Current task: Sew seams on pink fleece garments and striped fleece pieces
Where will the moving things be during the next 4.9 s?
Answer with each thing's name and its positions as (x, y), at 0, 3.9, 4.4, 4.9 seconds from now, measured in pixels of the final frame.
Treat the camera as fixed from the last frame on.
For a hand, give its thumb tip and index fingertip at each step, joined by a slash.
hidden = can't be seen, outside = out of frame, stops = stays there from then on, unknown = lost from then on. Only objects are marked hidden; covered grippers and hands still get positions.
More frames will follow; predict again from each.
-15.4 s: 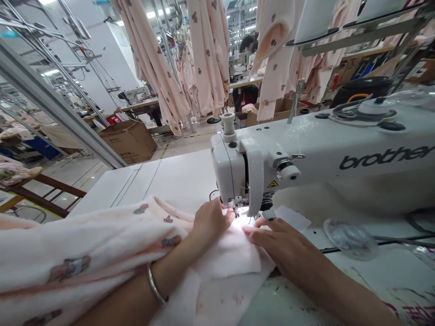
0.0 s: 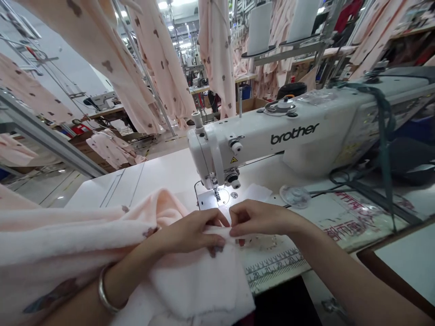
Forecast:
pink bear-print fleece garment: (116, 244) (108, 238) (117, 219) (96, 232)
right hand: (233, 236)/(241, 232) (243, 214)/(231, 221) (228, 218)/(218, 221) (232, 224)/(215, 217)

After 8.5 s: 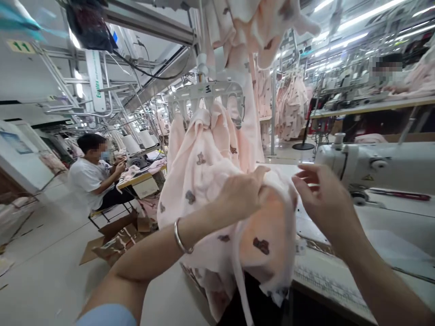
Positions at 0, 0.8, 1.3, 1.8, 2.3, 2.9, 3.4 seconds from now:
pink bear-print fleece garment: (217, 186) (222, 179) (224, 176) (233, 180) (238, 177) (239, 186) (244, 183)

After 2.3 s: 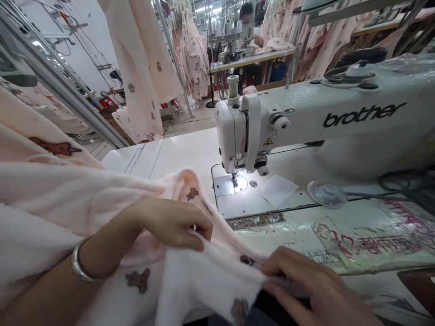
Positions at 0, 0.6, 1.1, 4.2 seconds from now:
pink bear-print fleece garment: (109, 208) (117, 225) (122, 221) (123, 198)
left hand: (201, 242)/(203, 249) (250, 253)/(247, 244) (251, 247)/(248, 233) (228, 180)/(228, 180)
right hand: (268, 276)/(266, 283) (266, 246)/(268, 251) (259, 244)/(264, 239) (246, 208)/(232, 202)

